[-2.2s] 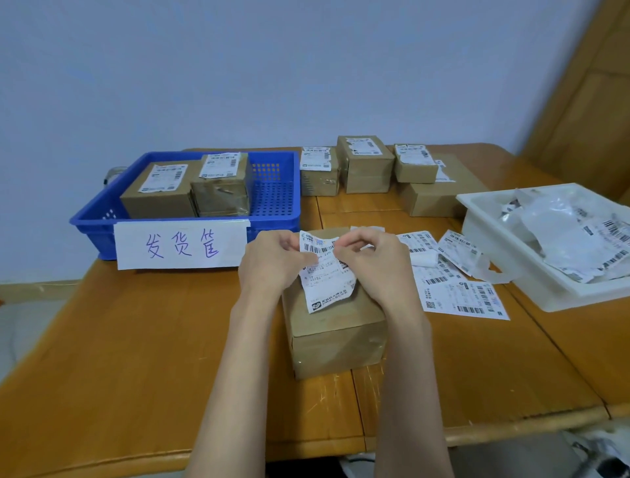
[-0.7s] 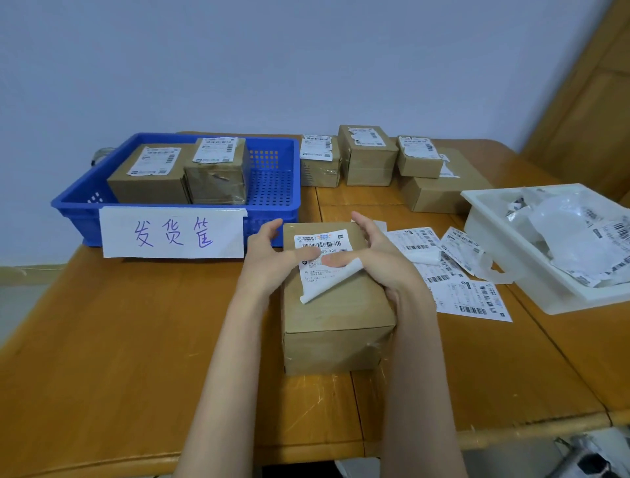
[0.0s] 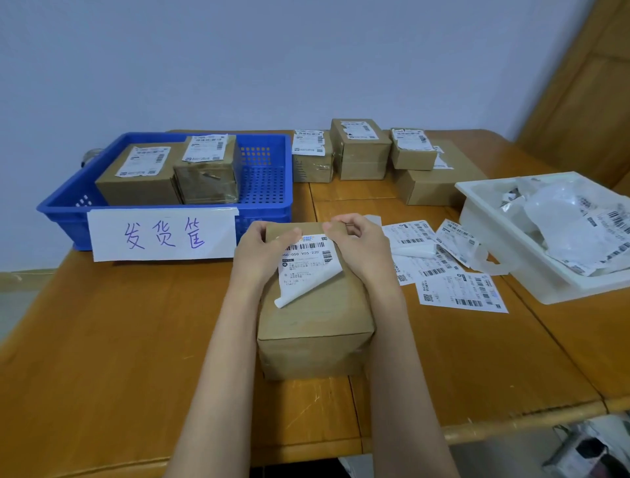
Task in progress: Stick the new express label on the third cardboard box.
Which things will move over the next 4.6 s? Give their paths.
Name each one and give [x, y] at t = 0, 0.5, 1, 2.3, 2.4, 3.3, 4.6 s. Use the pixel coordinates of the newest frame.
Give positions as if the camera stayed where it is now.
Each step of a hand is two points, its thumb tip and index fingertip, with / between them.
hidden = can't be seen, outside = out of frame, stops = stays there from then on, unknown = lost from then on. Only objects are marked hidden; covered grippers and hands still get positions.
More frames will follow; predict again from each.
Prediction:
large brown cardboard box: [314, 301] [311, 302] [311, 303] [310, 306] [308, 307] [305, 303] [254, 122]
new white express label: [307, 266] [305, 265] [309, 269] [308, 278] [304, 278] [305, 274] [257, 94]
left hand: [300, 229]/[285, 228] [302, 242]/[283, 215] [299, 280]/[291, 241] [295, 262]/[307, 235] [288, 263]/[307, 235] [300, 318]/[262, 229] [252, 98]/[240, 124]
right hand: [323, 222]/[328, 217] [308, 260]/[342, 217] [309, 262]/[339, 223] [312, 241]/[299, 234] [303, 253]/[308, 230] [320, 281]/[334, 226] [271, 105]/[285, 134]

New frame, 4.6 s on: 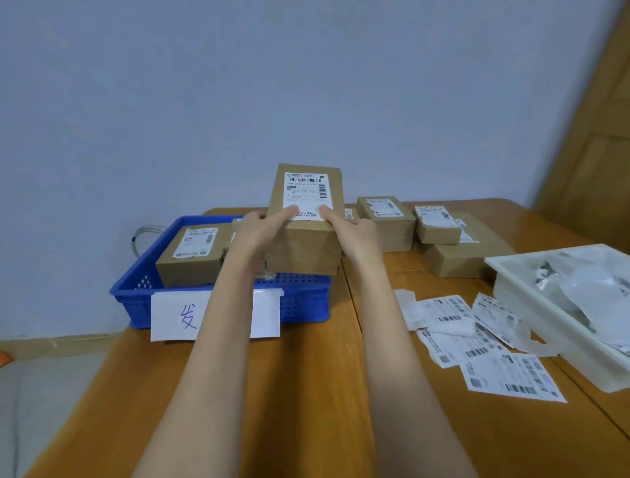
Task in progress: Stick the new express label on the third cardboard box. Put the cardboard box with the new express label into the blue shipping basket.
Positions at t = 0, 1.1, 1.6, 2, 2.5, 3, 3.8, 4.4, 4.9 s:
large brown cardboard box: [305, 219] [291, 220] [291, 228] [292, 233] [294, 237] stops
new white express label: [307, 196] [289, 202] [290, 212] [294, 216] [295, 219] [293, 226] stops
left hand: [305, 202]/[289, 217] [278, 207]/[269, 219] [278, 218]/[271, 224] [281, 223]/[276, 229] [284, 223]/[259, 223] [284, 233]/[265, 219] [284, 230]/[272, 217] [398, 192]/[392, 204] [432, 221]/[424, 237]
right hand: [319, 205]/[329, 227] [304, 203]/[314, 220] [308, 215]/[316, 224] [309, 221]/[315, 209] [311, 221]/[316, 217] [309, 232]/[314, 224] [308, 229]/[315, 228] [414, 198]/[417, 208] [452, 219]/[452, 233]

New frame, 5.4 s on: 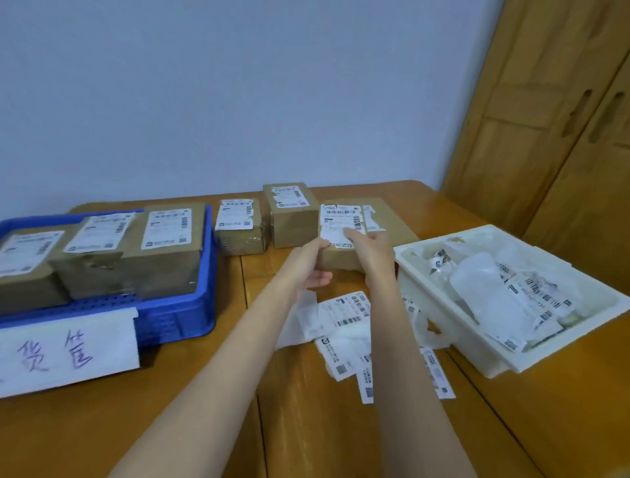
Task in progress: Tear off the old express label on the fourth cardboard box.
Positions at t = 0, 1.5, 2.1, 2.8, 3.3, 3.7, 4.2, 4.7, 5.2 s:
small flat cardboard box: [343, 238] [240, 442] stops
old torn express label: [342, 226] [227, 445] [221, 446] [221, 449] [221, 449] [216, 456] [221, 452] stops
left hand: [328, 240]/[329, 255] [171, 383]/[191, 365] [187, 380]/[209, 390] [186, 381]/[210, 390] [185, 380]/[208, 393] [184, 382]/[202, 400] stops
right hand: [348, 228]/[356, 239] [221, 387]/[210, 372] [204, 391]/[192, 393] [199, 399]/[194, 407] [201, 395]/[200, 404] [200, 410]/[212, 398] [215, 400]/[209, 407] [243, 398]/[217, 384] [241, 394]/[224, 394]

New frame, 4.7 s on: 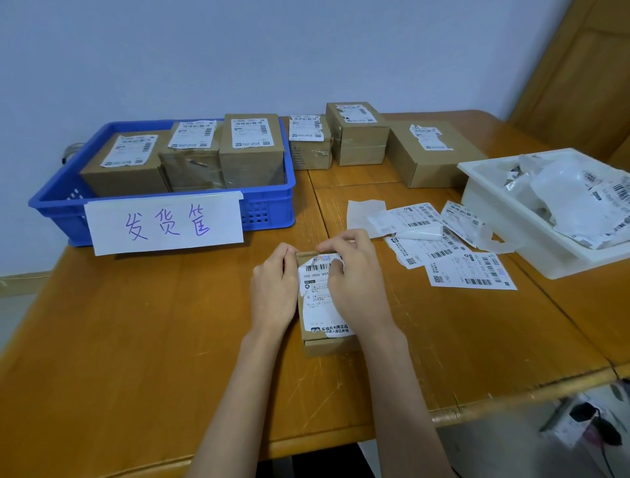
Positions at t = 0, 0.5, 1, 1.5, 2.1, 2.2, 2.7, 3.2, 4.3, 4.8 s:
right hand: [338, 262]/[317, 249] [337, 259]/[323, 257] [329, 258]/[327, 259] [340, 262]/[340, 231] [346, 254]/[339, 251] [344, 256]/[336, 251] [335, 259]/[334, 236] [335, 263]/[341, 268] [301, 261]/[308, 274] [308, 268]/[314, 278]

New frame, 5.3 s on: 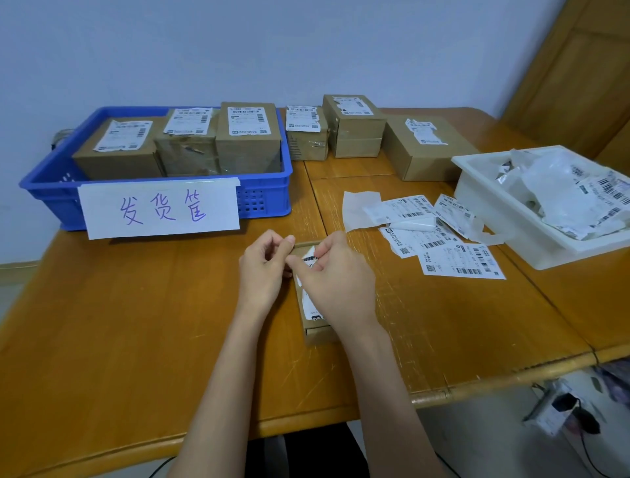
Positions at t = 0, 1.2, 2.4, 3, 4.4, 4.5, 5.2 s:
old torn express label: [313, 286] [315, 287] [318, 286] [325, 281] [321, 281] [319, 281] [323, 277]
right hand: [288, 250]/[311, 255] [288, 254]/[313, 259] [311, 265]/[319, 252] [342, 263]/[351, 252] [340, 257]/[336, 259] [332, 258]/[331, 261] [326, 255]/[333, 243]

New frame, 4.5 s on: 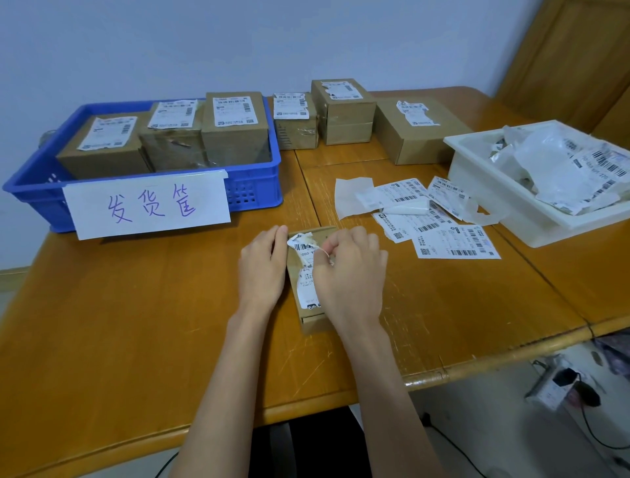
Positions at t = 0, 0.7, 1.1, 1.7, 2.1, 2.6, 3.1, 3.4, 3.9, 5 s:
right hand: [324, 246]/[323, 249] [318, 243]/[324, 231] [313, 241]/[314, 247] [305, 241]/[300, 236] [308, 241]/[305, 243] [312, 236]/[310, 210] [303, 242]/[303, 212] [307, 253]/[288, 219] [323, 240]/[313, 243] [292, 260]/[304, 277]

